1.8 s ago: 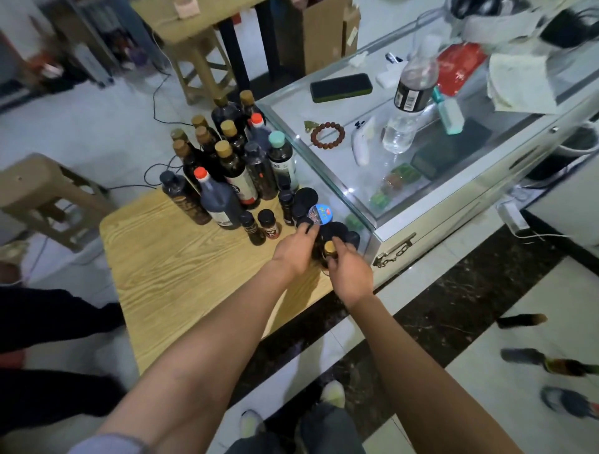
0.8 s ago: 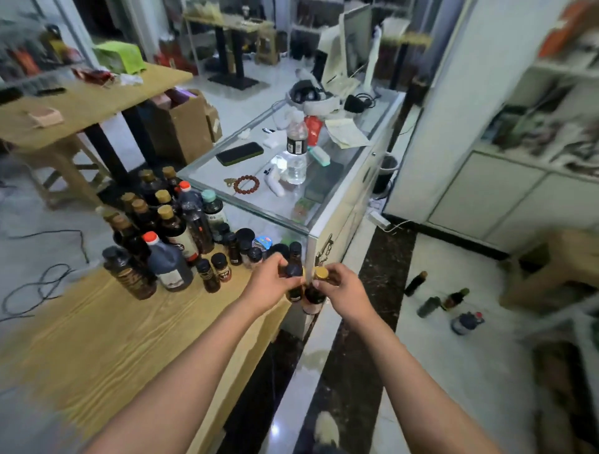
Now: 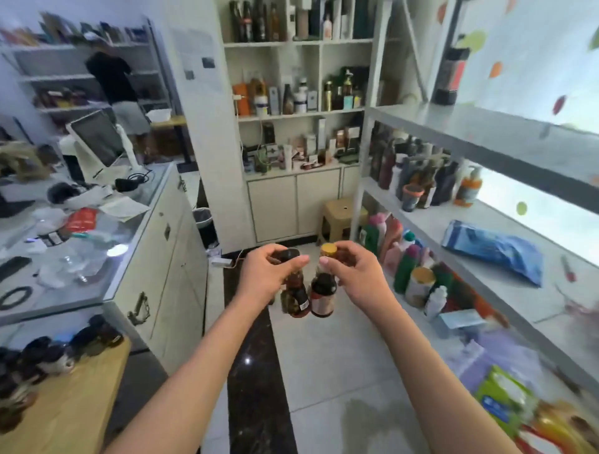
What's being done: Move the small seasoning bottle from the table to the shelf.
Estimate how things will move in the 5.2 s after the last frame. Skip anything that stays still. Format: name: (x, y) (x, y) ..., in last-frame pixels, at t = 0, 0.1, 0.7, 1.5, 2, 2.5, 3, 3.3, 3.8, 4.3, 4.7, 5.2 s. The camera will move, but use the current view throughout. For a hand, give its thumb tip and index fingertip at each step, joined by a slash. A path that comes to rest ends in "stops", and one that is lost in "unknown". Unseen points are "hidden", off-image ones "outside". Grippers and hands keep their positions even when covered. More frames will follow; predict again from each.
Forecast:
small amber oil bottle with black cap: (296, 288) (342, 279) (590, 220) outside outside outside outside outside outside stops
small dark sauce bottle with gold cap: (324, 284) (376, 277) outside outside outside outside outside outside outside stops
left hand: (309, 259)/(295, 258) (361, 249)/(341, 247) outside/(593, 177) outside outside outside outside outside outside outside outside outside
right hand: (320, 258)/(325, 250) (368, 247)/(372, 239) outside outside outside outside outside outside outside outside outside outside

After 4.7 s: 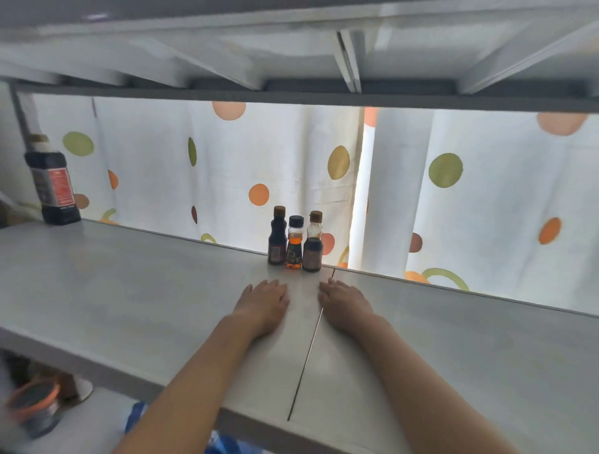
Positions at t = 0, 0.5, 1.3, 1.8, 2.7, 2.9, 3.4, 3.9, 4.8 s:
left hand: (284, 292)/(284, 285) (292, 358)/(280, 326) outside unknown
right hand: (325, 292)/(322, 289) (327, 359)/(331, 331) outside unknown

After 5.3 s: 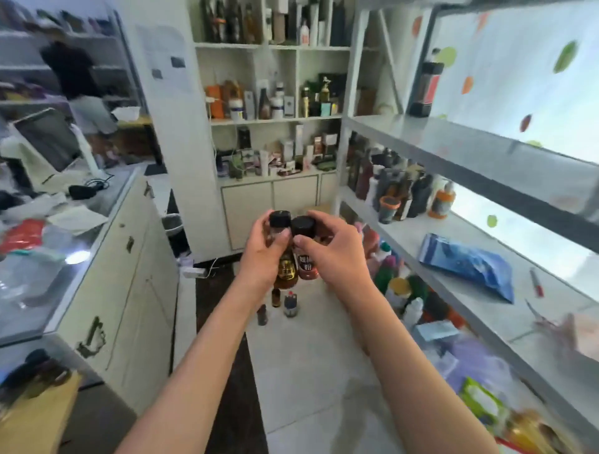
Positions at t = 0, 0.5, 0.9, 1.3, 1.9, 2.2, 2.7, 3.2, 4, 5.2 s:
small amber oil bottle with black cap: (284, 251) (518, 220) outside (597, 166) (591, 156) outside outside outside stops
red chili powder jar with black cap: (305, 249) (551, 220) outside outside outside outside outside outside outside outside
left hand: (287, 229)/(280, 213) (541, 206)/(535, 190) outside outside (585, 168)/(598, 150) (595, 173)/outside outside outside (597, 174)/outside (455, 273)/(462, 232)
right hand: (294, 238)/(306, 213) (558, 206)/(562, 193) outside outside outside outside outside outside outside (484, 265)/(498, 240)

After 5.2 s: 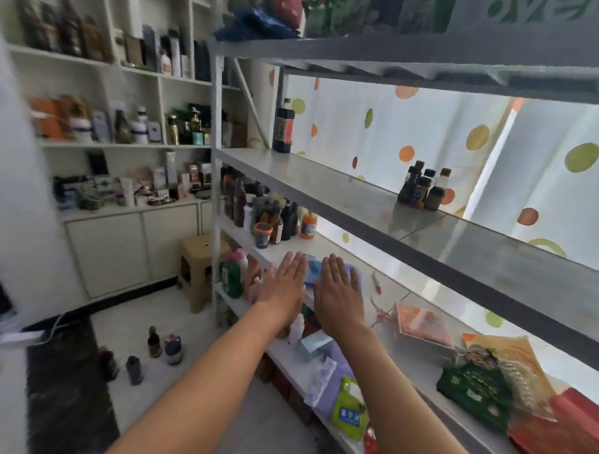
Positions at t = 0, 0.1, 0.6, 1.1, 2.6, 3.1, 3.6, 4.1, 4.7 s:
white pepper jar with black cap: hidden hidden outside outside outside outside outside (246, 280) (375, 215)
small amber oil bottle with black cap: hidden hidden outside outside outside outside outside (271, 274) (395, 215)
left hand: (300, 289)/(302, 252) (256, 288)/(256, 256) outside outside outside outside outside (245, 261)/(262, 255) (377, 201)/(387, 181)
right hand: (317, 279)/(326, 256) (268, 289)/(278, 260) outside outside outside outside outside (266, 271)/(275, 261) (390, 209)/(397, 206)

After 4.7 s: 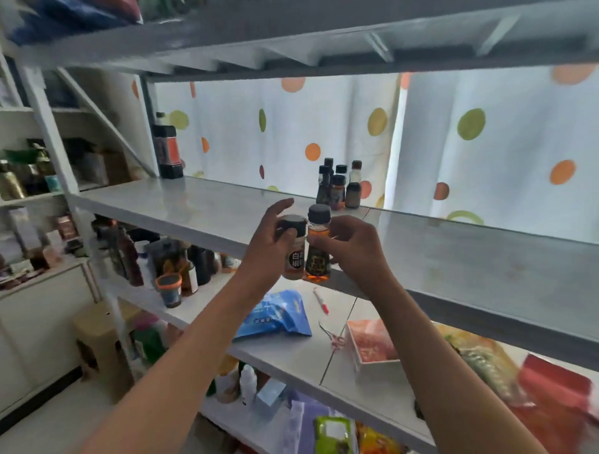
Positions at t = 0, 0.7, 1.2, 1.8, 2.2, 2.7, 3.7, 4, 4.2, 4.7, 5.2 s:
white pepper jar with black cap: (293, 248) (315, 200) (315, 200) (335, 196) (341, 197) (346, 197) (348, 198) (348, 198) (348, 198) (348, 198) hidden
small amber oil bottle with black cap: (318, 244) (326, 198) (329, 201) (347, 186) (351, 183) (352, 174) (352, 174) (352, 174) (352, 174) (352, 174) hidden
left hand: (289, 229)/(295, 200) (316, 193)/(317, 180) (319, 208)/(314, 193) (338, 201)/(334, 196) (341, 201)/(340, 194) (344, 202)/(345, 193) (331, 218)/(331, 213) (327, 231)/(326, 226) (324, 250)/(321, 236) (236, 311)/(224, 278) unknown
right hand: (309, 236)/(317, 229) (323, 194)/(328, 192) (328, 217)/(328, 208) (342, 196)/(343, 200) (348, 203)/(349, 197) (355, 209)/(350, 201) (352, 222)/(350, 221) (343, 238)/(349, 233) (346, 253)/(351, 244) (261, 300)/(263, 270) unknown

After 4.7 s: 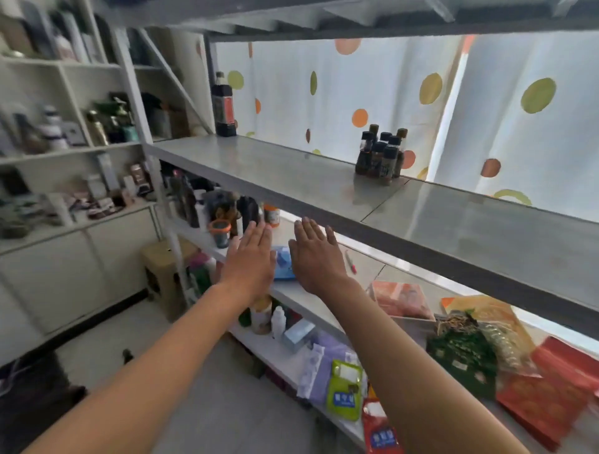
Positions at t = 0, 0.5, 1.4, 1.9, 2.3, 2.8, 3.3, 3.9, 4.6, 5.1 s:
small amber oil bottle with black cap: hidden hidden hidden hidden hidden hidden hidden outside (167, 209) (287, 170)
white-labelled spice jar with black cap: hidden outside outside outside outside outside hidden outside (194, 214) (303, 174)
left hand: (273, 246)/(266, 220) outside unknown
right hand: (294, 239)/(298, 217) outside unknown

